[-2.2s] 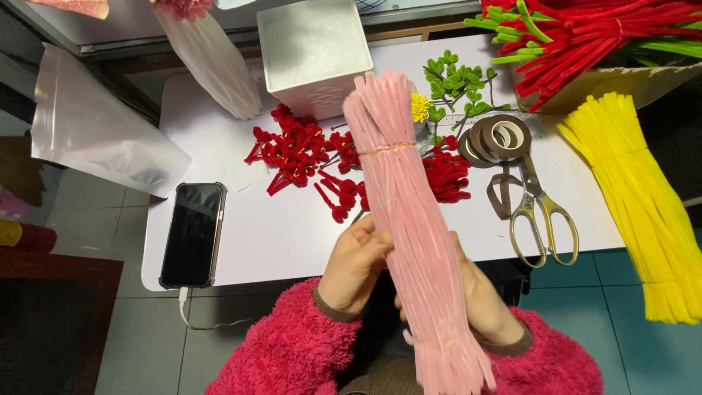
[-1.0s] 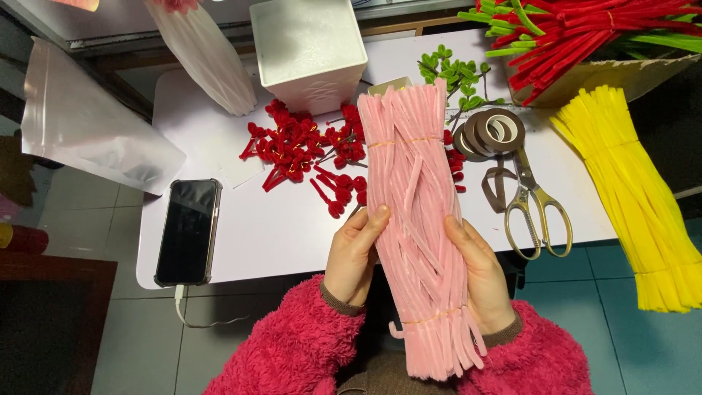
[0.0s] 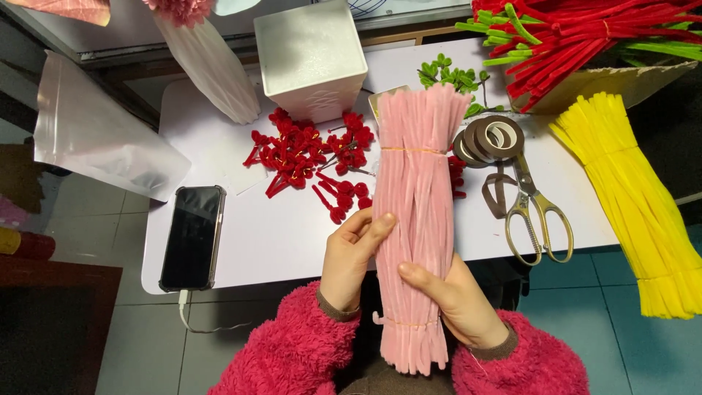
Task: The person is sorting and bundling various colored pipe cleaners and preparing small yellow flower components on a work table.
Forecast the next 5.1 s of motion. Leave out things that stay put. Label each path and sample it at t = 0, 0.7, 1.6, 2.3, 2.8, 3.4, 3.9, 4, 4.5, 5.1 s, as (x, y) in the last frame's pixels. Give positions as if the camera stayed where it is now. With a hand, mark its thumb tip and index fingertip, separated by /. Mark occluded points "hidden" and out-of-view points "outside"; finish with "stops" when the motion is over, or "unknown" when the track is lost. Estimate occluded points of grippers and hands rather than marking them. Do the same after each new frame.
pink pipe cleaner bundle: (415, 230) (425, 235) (414, 246) (419, 248) (437, 280) outside (681, 183) (679, 172) (583, 195) (587, 194)
yellow pipe cleaner bundle: (634, 204) (634, 204) (634, 204) (634, 204) (634, 204) (634, 204) (634, 204) (634, 204) (664, 191) (660, 183)
left hand: (390, 219)/(394, 212) (371, 193)/(386, 204) (360, 159)/(362, 155) (371, 184)/(385, 183) (353, 223)/(357, 217) (426, 244)/(438, 216) (432, 253)/(444, 228) (433, 255)/(444, 233) (433, 261)/(446, 237) (440, 267)/(452, 245)
right hand: (401, 264)/(402, 218) (420, 266)/(415, 231) (409, 283)/(417, 241) (415, 286)/(419, 243) (451, 317)/(452, 265) outside (659, 205)/outside (662, 209)/outside (573, 237)/(622, 181) (608, 243)/(649, 189)

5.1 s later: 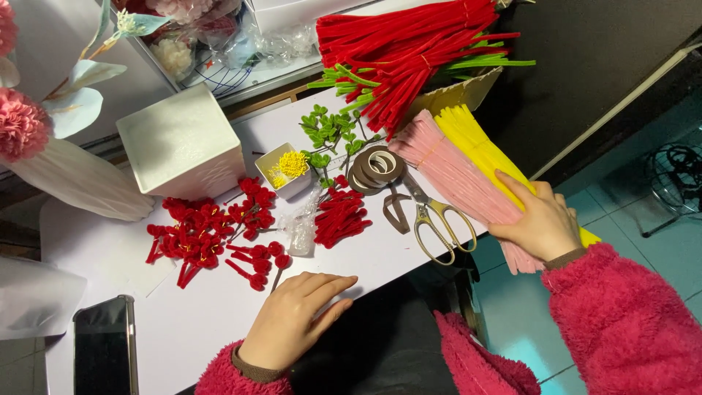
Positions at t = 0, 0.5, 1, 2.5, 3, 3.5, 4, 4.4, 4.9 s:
pink pipe cleaner bundle: (466, 189) (469, 193) (492, 182) (469, 150) (464, 149) (457, 152) stops
yellow pipe cleaner bundle: (499, 170) (494, 166) (509, 149) (442, 119) stops
left hand: (349, 303)/(354, 279) (354, 306)/(358, 281) (359, 306)/(362, 281) (361, 296)/(366, 277) (367, 318)/(371, 294) (362, 335)/(367, 312) (347, 344)/(350, 323) (325, 358)/(323, 337) (280, 334)/(287, 298)
right hand: (490, 227)/(502, 173) (507, 224)/(505, 162) (537, 194)/(527, 144) (470, 170)/(468, 143) (488, 171)/(483, 137) (557, 235)/(553, 227) (548, 253)/(542, 261) (516, 196)/(501, 228) (477, 212)/(459, 223)

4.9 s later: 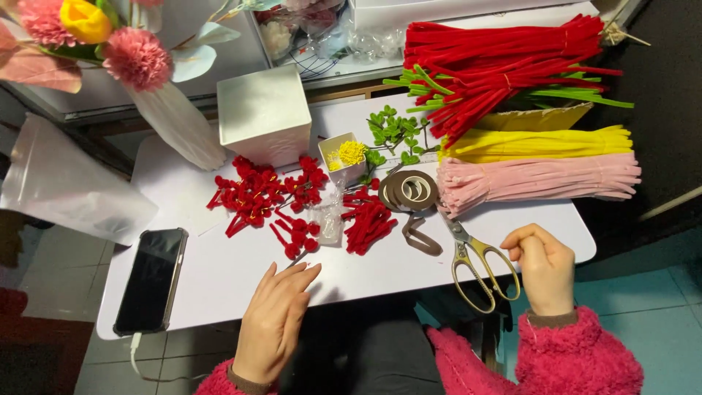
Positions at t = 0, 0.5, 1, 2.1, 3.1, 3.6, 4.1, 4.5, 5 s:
small red pipe cleaner bundle: (502, 84) (502, 84) (502, 84) (492, 88) (481, 47) stops
green pipe cleaner bunch: (426, 88) (426, 88) (426, 88) (426, 88) (426, 88) (466, 80) (466, 79) (470, 81) (473, 82)
left hand: (303, 297)/(317, 269) (317, 246)/(323, 220) (322, 246)/(322, 216) (329, 255)/(325, 219) (335, 254)/(328, 218) stops
right hand: (526, 245)/(504, 251) (443, 237)/(439, 238) (394, 295)/(366, 262) (501, 105)/(489, 72) (496, 67)/(488, 41) (483, 109)/(481, 71) (476, 93)/(465, 65) (479, 98)/(474, 74) (483, 90)/(483, 73)

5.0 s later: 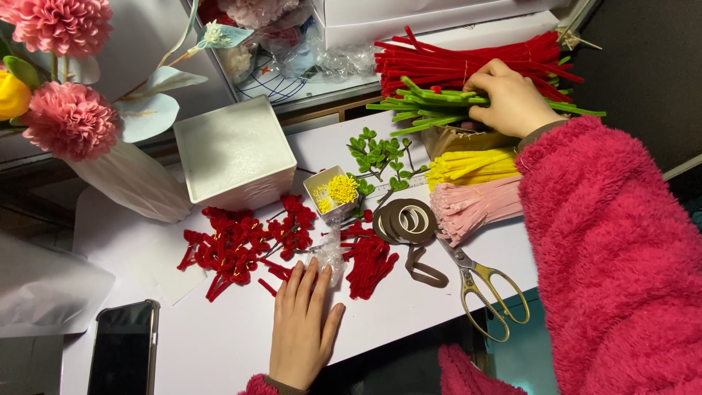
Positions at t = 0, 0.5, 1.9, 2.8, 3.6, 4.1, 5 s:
right hand: (470, 111)/(466, 92) (472, 121)/(464, 92) (475, 121)/(473, 110) (451, 122)/(449, 121) (384, 177)/(385, 172) (356, 216)/(359, 201) (379, 167)/(381, 164)

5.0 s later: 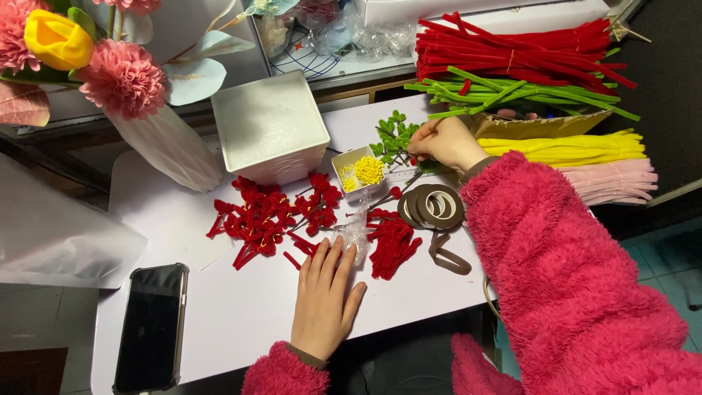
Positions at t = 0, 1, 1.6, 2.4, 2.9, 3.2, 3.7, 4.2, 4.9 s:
green leaf sprig: (422, 167) (412, 169) (395, 179) (405, 170) (427, 165) stops
right hand: (408, 150)/(411, 148) (401, 157)/(396, 151) (394, 176)/(388, 167) (397, 164)/(400, 164) (432, 138)/(422, 140) (434, 149)/(425, 144) (444, 144)/(427, 143) (436, 139)/(434, 140) (360, 225)/(376, 229)

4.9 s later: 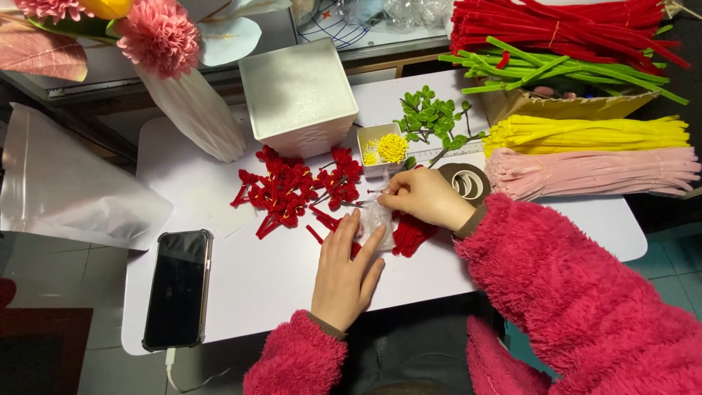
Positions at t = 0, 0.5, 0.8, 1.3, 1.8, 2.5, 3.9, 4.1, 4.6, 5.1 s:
clear plastic wrapper: (376, 219) (542, 167) (684, 258) (583, 326) hidden hidden hidden hidden hidden hidden
red bud on brown stem: hidden hidden hidden hidden hidden (338, 264) (338, 264) (341, 266) (413, 214) (397, 193)
left hand: (380, 259)/(381, 227) (380, 259)/(363, 219) (383, 257)/(369, 220) (387, 260)/(376, 223) (383, 260)/(375, 225) (282, 275)/(277, 259) (321, 237)/(339, 209) (322, 239)/(331, 217) (345, 233)/(340, 212) (341, 240)/(329, 215)
right hand: (382, 199)/(398, 205) (578, 160)/(573, 174) outside (607, 335)/(593, 355) (677, 307)/(651, 319) (405, 244)/(393, 267) (360, 259)/(354, 253) (345, 271)/(339, 260) (427, 220)/(428, 210) (400, 183)/(398, 167)

